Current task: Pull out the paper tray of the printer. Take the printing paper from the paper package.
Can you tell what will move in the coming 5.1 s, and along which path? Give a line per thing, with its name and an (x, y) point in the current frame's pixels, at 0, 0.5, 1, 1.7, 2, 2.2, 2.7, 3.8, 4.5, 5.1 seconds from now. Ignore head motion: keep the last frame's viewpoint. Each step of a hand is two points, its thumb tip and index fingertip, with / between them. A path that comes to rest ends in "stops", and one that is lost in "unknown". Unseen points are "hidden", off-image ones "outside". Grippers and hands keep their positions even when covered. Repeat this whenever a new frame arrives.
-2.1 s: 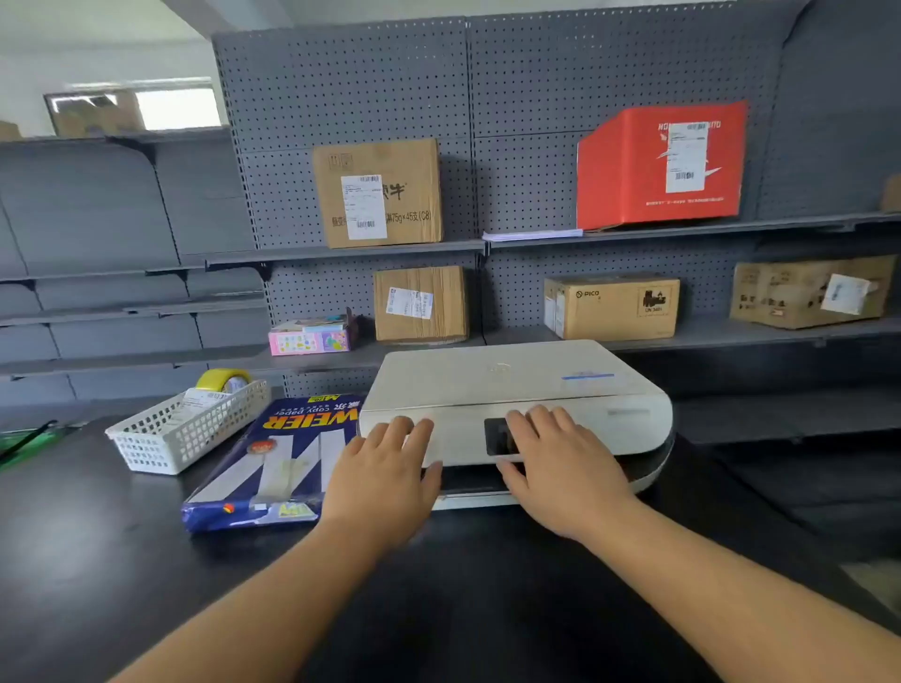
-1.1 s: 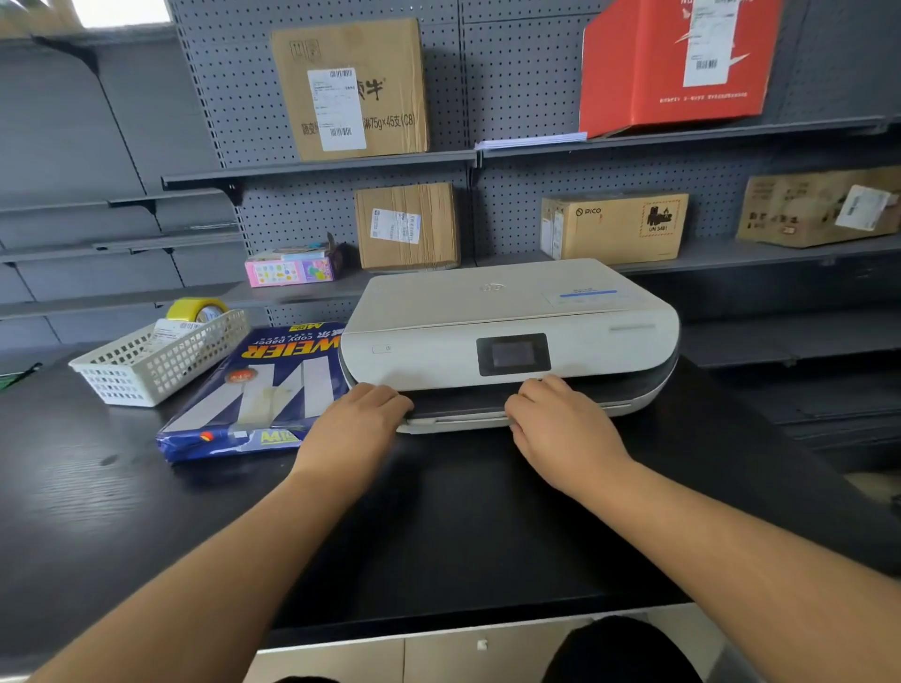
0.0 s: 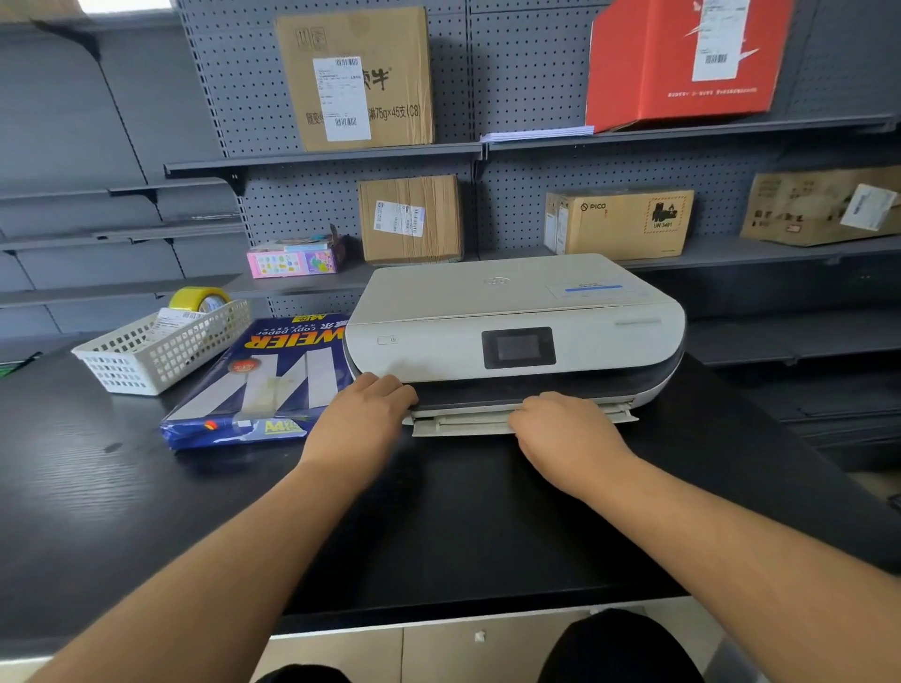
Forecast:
white printer paper tray: (507, 424) (505, 425) (514, 434) (538, 466) (545, 479) (555, 486) (559, 496) (539, 543) stops
left hand: (396, 420)/(413, 399) (389, 424)/(409, 405) (391, 426)/(409, 406) (387, 420)/(408, 404) (387, 420)/(408, 402) (391, 421)/(411, 401) (396, 416)/(411, 399) (307, 416)/(314, 384) (260, 386)/(270, 381) (254, 385)/(278, 382)
right hand: (537, 431)/(533, 441) (535, 425)/(535, 438) (540, 441)/(550, 457) (555, 507)/(560, 524) (563, 534)/(571, 551) (576, 558)/(582, 572) (585, 584)/(594, 601) (348, 433)/(348, 405) (285, 425)/(299, 415) (284, 421)/(297, 413)

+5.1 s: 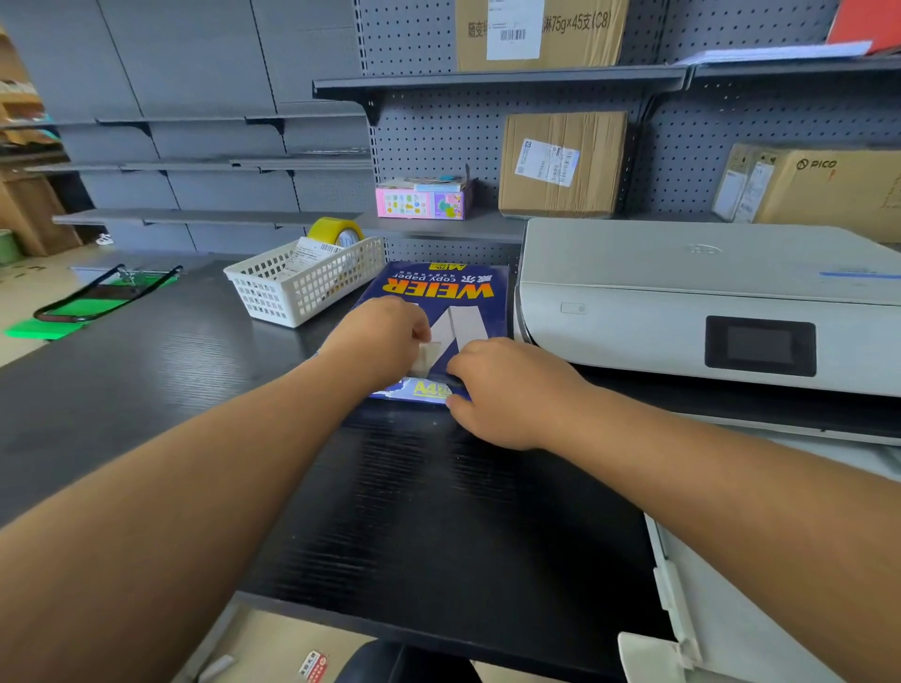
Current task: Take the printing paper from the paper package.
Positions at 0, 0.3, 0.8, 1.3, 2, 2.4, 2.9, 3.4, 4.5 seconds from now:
blue WEIER paper package: (434, 327) (430, 327) (421, 330) (408, 330) (398, 339) (394, 340) (401, 336) (404, 334) (409, 336)
left hand: (403, 336)/(425, 337) (404, 331)/(424, 340) (389, 359)/(410, 368) (371, 411)/(397, 418) (361, 492)/(392, 495) (362, 491)/(385, 500) (383, 417)/(408, 407) (384, 402)/(361, 380) (365, 407)/(342, 365)
right hand: (445, 387)/(454, 379) (444, 387)/(449, 375) (446, 386)/(453, 380) (455, 379)/(453, 379) (437, 407)/(424, 368) (429, 363)/(430, 360) (430, 334)/(436, 343) (422, 337)/(433, 342) (490, 398)/(455, 356)

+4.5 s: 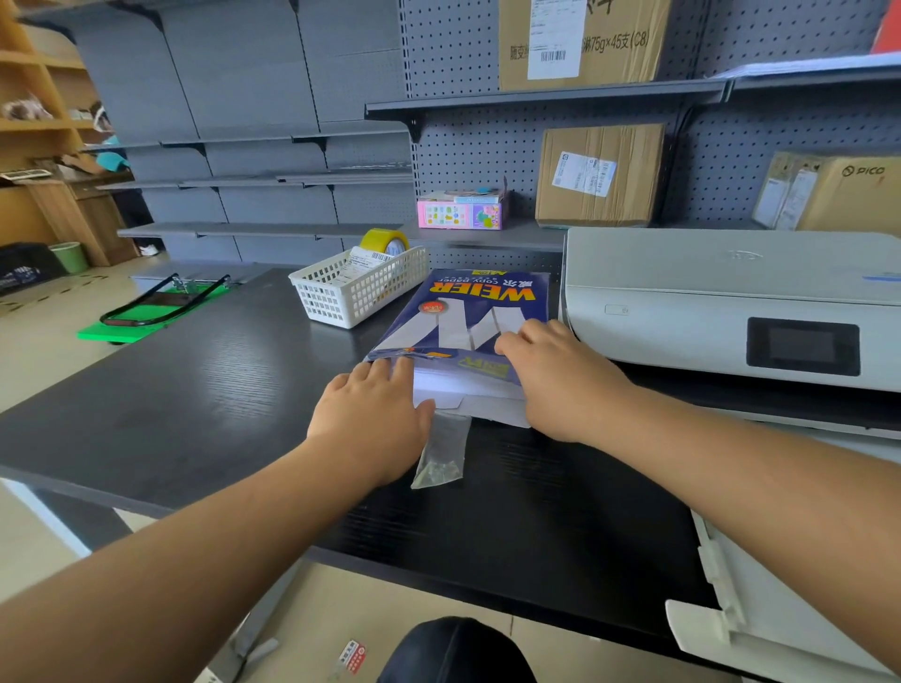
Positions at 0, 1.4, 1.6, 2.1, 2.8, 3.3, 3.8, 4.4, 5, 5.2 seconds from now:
stack of white printing paper: (458, 383) (475, 370) (474, 369) (476, 368) (473, 383) (473, 397) (462, 405) (434, 436) (415, 465) (411, 482)
left hand: (426, 396)/(403, 359) (422, 379)/(440, 380) (444, 358)/(447, 372) (451, 360)/(454, 374) (413, 394)/(433, 385) (418, 402)/(427, 409) (391, 444)/(417, 437) (367, 504)/(398, 501) (313, 426)/(310, 452) (330, 443)/(328, 469)
right hand: (539, 391)/(506, 352) (504, 352)/(508, 352) (503, 351)/(505, 350) (498, 340)/(497, 343) (484, 344)/(488, 344) (517, 335)/(536, 361) (568, 384)/(568, 418) (523, 430)/(512, 422) (525, 451)/(507, 445) (527, 465)/(505, 462)

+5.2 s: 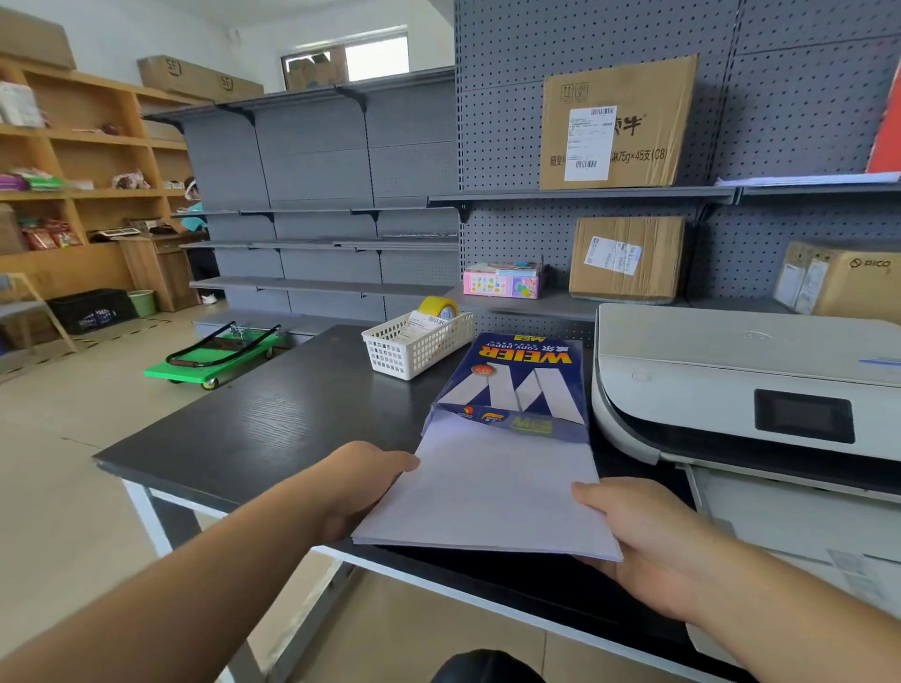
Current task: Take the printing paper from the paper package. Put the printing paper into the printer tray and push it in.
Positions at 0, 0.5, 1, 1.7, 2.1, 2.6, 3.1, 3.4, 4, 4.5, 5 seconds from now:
stack of white printing paper: (493, 490) (489, 492) (511, 451) (752, 491) (877, 579) outside outside outside outside outside outside
left hand: (413, 469)/(408, 491) (397, 471)/(402, 483) (400, 407)/(410, 407) (625, 454)/(622, 425) (732, 527)/(731, 513) (841, 651)/(823, 637) (813, 659)/outside (811, 660)/outside (756, 588)/(775, 612) (798, 570)/(773, 534) outside
right hand: (570, 496)/(552, 492) (584, 483)/(559, 480) (635, 433)/(604, 448) outside/(888, 528) outside outside outside outside outside outside outside

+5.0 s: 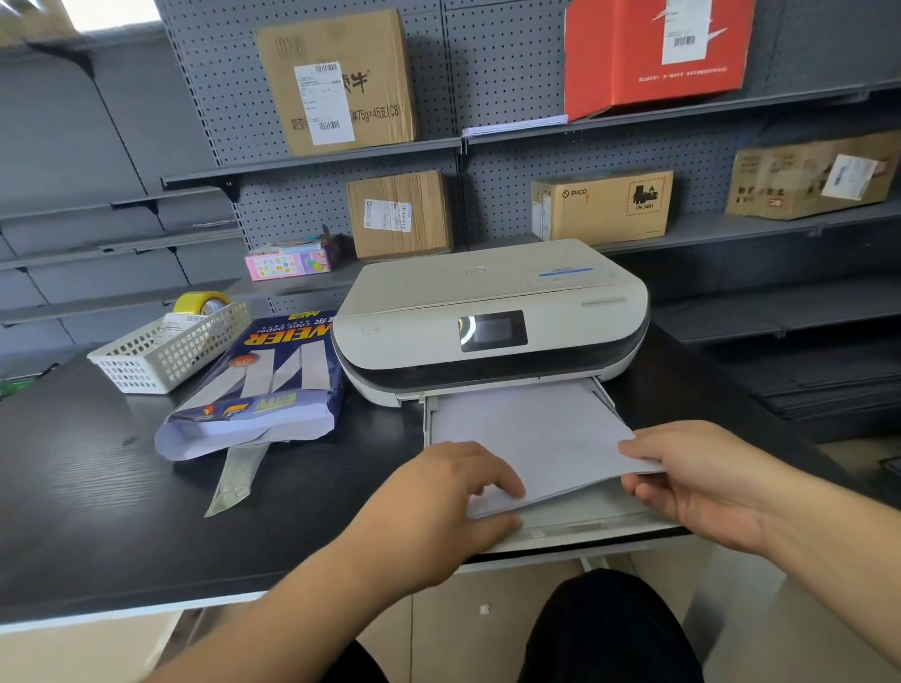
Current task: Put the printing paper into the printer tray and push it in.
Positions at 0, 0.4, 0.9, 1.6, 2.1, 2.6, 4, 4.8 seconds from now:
white printer paper tray: (535, 472) (535, 472) (535, 472) (535, 472) (539, 460) (544, 461) (516, 439) (500, 405)
stack of white printing paper: (529, 446) (529, 438) (528, 448) (532, 453) (532, 453) (532, 453) (517, 437) (508, 405)
left hand: (529, 516)/(525, 489) (517, 487)/(520, 481) (523, 497)/(521, 486) (410, 446)/(420, 426) (412, 447)/(431, 434) (413, 446)/(434, 434) (488, 494)/(473, 411) (475, 428)/(452, 368)
right hand: (617, 450)/(611, 448) (621, 421)/(629, 440) (585, 495)/(579, 474) (656, 411)/(623, 388) (649, 416)/(611, 401) (646, 416)/(605, 401) (558, 488)/(539, 394) (535, 428)/(534, 360)

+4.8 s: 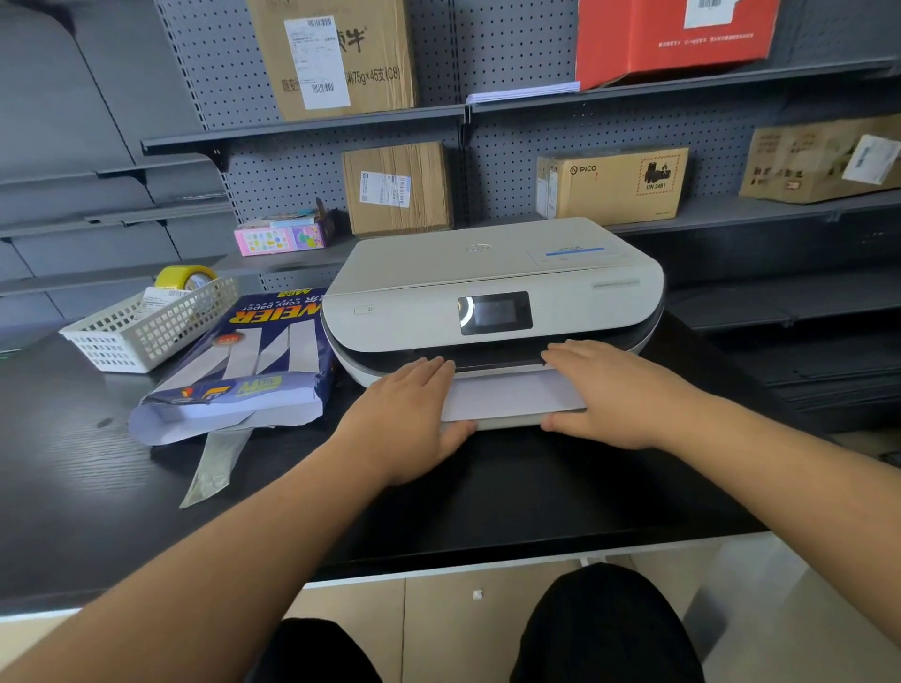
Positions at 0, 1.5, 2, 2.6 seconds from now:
white printer paper tray: (510, 401) (499, 378) stops
left hand: (474, 419)/(450, 353) (443, 384)/(437, 374) stops
right hand: (539, 419)/(539, 346) (533, 373)/(546, 356) (535, 376)/(549, 359) (541, 371)/(546, 357)

